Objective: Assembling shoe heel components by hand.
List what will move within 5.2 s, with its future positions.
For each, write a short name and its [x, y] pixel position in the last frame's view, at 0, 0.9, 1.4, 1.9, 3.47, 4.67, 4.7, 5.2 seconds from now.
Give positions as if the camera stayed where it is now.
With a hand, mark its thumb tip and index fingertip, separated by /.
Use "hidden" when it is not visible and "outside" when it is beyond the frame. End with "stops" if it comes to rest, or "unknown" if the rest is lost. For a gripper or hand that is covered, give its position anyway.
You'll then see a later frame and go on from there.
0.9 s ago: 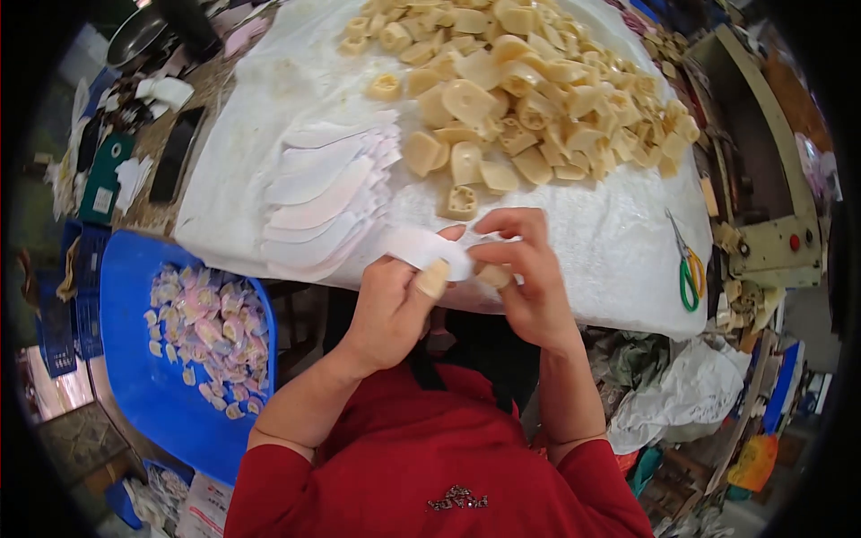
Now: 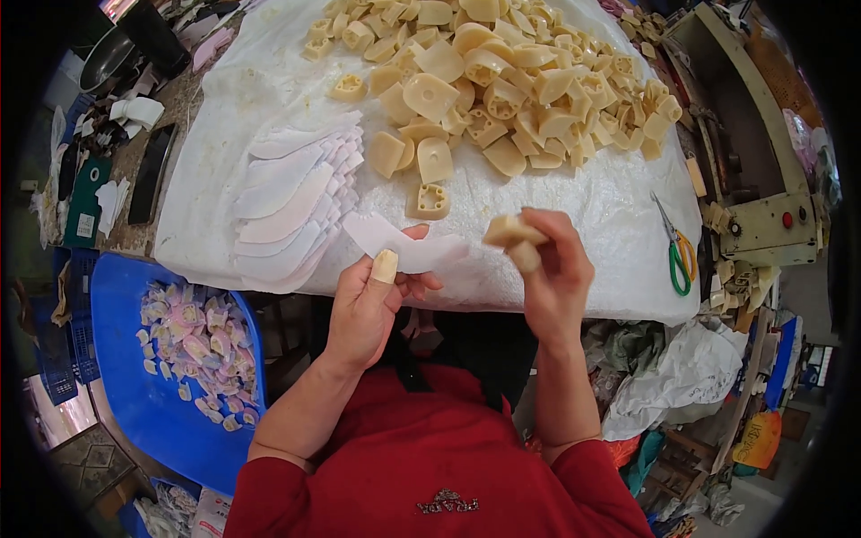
pale pink fabric strip: [406, 247] [425, 272] [427, 271] [432, 270] [494, 320] [428, 391] [428, 390] [429, 377]
beige plastic heel block: [511, 231] [464, 294] [449, 276] [455, 269] [488, 348] [438, 396] [438, 394] [434, 386]
left hand: [389, 257]/[420, 234] [422, 289]/[453, 261] [418, 279]/[432, 262] [422, 286]/[432, 265] [451, 345]/[460, 352] [420, 391]/[417, 388] [421, 392]/[416, 387] [412, 376]/[393, 359]
right hand: [514, 246]/[523, 215] [468, 290]/[476, 277] [473, 293]/[460, 269] [470, 282]/[460, 261] [532, 327]/[503, 312] [430, 370]/[421, 346] [429, 367]/[419, 344] [446, 390]/[444, 376]

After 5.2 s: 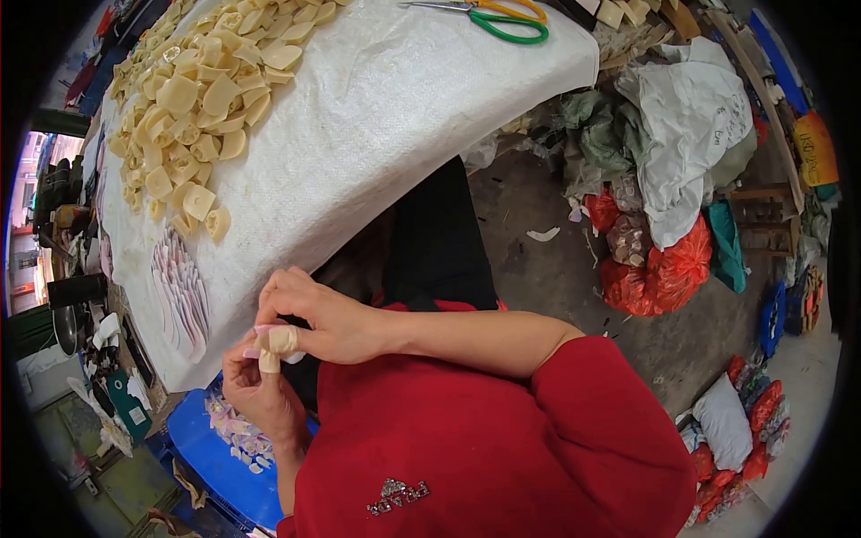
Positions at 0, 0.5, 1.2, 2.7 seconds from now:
pale pink fabric strip: [276, 343] [294, 339] [270, 334] [290, 327]
beige plastic heel block: [278, 348] [293, 342] [278, 332] [290, 325]
left hand: [268, 350]/[257, 346] [284, 345]/[274, 348] [251, 358]/[245, 270] [228, 328]/[245, 250]
right hand: [271, 348]/[273, 336] [284, 331]/[269, 318] [295, 355]/[248, 321] [247, 300]/[266, 309]

